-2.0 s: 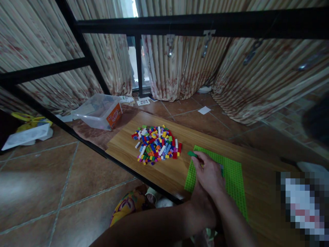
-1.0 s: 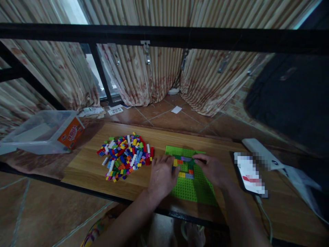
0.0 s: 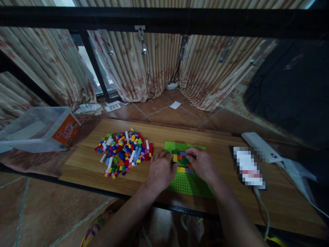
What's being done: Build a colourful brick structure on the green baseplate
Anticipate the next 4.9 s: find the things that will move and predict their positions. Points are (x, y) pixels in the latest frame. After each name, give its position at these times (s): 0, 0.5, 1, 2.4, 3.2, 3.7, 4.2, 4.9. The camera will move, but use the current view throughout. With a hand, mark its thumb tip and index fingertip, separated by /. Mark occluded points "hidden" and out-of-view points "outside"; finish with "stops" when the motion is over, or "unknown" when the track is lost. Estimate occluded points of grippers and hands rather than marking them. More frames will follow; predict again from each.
left hand: (174, 164)/(174, 157) (183, 173)/(184, 161) (187, 175)/(185, 163) (185, 170)/(184, 159) (175, 162)/(175, 155) (139, 148)/(142, 150) (132, 156)/(132, 154) (148, 151)/(147, 154)
right hand: (188, 155)/(184, 154) (190, 158)/(190, 159) (188, 156)/(189, 159) (190, 153)/(190, 159) (184, 161)/(191, 162) (186, 161)/(190, 163) (192, 157)/(192, 159) (200, 151)/(198, 152)

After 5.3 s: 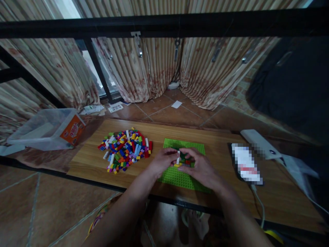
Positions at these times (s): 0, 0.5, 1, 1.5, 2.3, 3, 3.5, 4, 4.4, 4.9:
green baseplate: (185, 163) (185, 163) (185, 163) (185, 163) (184, 164) (183, 165) (184, 163) (184, 162) (192, 165) (190, 167)
long white brick: (178, 158) (183, 157) (185, 157) stops
left hand: (183, 155)/(180, 156) (181, 154)/(181, 155) (174, 152)/(176, 153) (174, 153)/(176, 153) (188, 171)/(187, 161) (185, 171)/(186, 160) (176, 158)/(175, 148) (175, 157)/(176, 145) (180, 163)/(181, 153) (184, 168)/(186, 157)
right hand: (180, 167)/(179, 152) (183, 163)/(183, 152) (186, 161)/(184, 152) (185, 162)/(184, 153) (194, 157)/(185, 155) (189, 162)/(182, 157) (192, 159)/(191, 148) (188, 167)/(188, 149) (205, 162)/(197, 150) (193, 159)/(191, 154)

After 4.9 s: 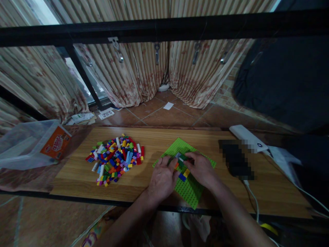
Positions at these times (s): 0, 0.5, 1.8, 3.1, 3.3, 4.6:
left hand: (178, 172)/(179, 160) (180, 174)/(179, 160) (173, 170)/(175, 162) (174, 170)/(175, 164) (174, 169)/(175, 164) (158, 154)/(160, 162)
right hand: (186, 161)/(184, 156) (182, 160)/(182, 157) (181, 160)/(177, 156) (181, 161)/(177, 156) (180, 161)/(177, 156) (170, 168)/(174, 156)

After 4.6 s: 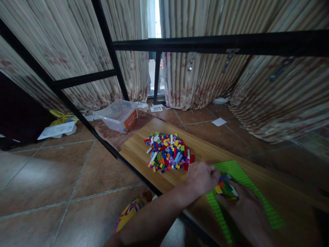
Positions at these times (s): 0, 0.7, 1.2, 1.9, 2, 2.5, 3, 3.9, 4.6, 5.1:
green baseplate: (239, 202) (235, 197) stops
small white and light blue bricks: hidden hidden hidden hidden hidden hidden (172, 138) (218, 173) (225, 177) (220, 182)
left hand: (216, 171)/(214, 180) (196, 153)/(192, 161) (153, 140)/(154, 137) (156, 140)/(157, 139) (158, 139)/(158, 140) (164, 140)/(163, 139) (175, 138)/(175, 141) (220, 173)/(216, 176) (229, 177)/(221, 176) (230, 184)/(221, 185)
right hand: (219, 192)/(226, 182) (220, 194)/(227, 182) (222, 192)/(226, 182) (222, 192)/(226, 182) (222, 192)/(226, 182) (222, 191)/(226, 182) (230, 181)/(234, 175) (228, 171)/(221, 173) (229, 175)/(224, 178) (224, 172)/(218, 177)

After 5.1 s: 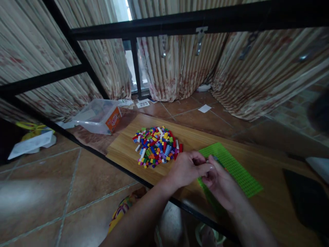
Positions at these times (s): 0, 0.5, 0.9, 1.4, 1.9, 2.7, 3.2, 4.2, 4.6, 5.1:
small white and light blue bricks: (205, 166) (204, 171) (186, 167) (178, 164) (180, 162) (177, 160) (174, 162) stops
yellow brick: hidden hidden hidden hidden hidden hidden (173, 130) (237, 162) (224, 164) (183, 170)
left hand: (215, 167)/(208, 169) (156, 144)/(156, 145) (157, 151)/(162, 150) (160, 145)/(165, 143) (149, 135)/(152, 132) (165, 136)/(166, 132) (173, 133)/(173, 130) (208, 150)/(208, 152) (208, 155)/(209, 155) (169, 127)/(168, 127)
right hand: (209, 156)/(205, 162) (203, 159)/(196, 161) (185, 160)/(183, 156) (177, 155)/(177, 148) (181, 155)/(180, 149) (180, 166)/(176, 157) (191, 166)/(184, 162) (235, 166)/(235, 159) (224, 169)/(223, 160) (184, 175)/(183, 168)

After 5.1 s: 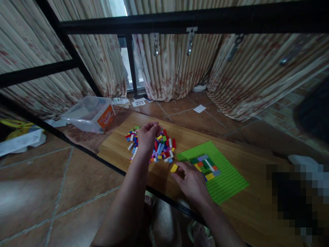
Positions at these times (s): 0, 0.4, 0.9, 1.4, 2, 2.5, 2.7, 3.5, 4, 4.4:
green baseplate: (212, 172) (212, 172) (212, 172) (212, 172) (212, 172) (212, 172) (212, 172) (211, 171) (218, 174) (221, 176)
yellow brick: (174, 168) (167, 165) (162, 165) stops
red brick: hidden hidden hidden (170, 153) (172, 161) (174, 160) (188, 159) (229, 162) (227, 165) (226, 169)
left hand: (160, 126)/(160, 125) (144, 125)/(144, 125) (144, 146)/(146, 145) (155, 151)/(161, 151) (157, 147)/(161, 149) (161, 146)/(164, 147) (168, 147)/(171, 148) (198, 173)/(207, 165) (213, 181)/(210, 170) (212, 183)/(210, 174)
right hand: (175, 173)/(174, 166) (168, 170)/(167, 159) (167, 166)/(166, 160) (173, 160)/(166, 154) (177, 162)/(170, 161) (175, 162)/(170, 161) (188, 161)/(183, 157) (229, 163)/(227, 160) (231, 165)/(229, 161) (230, 172)/(223, 170)

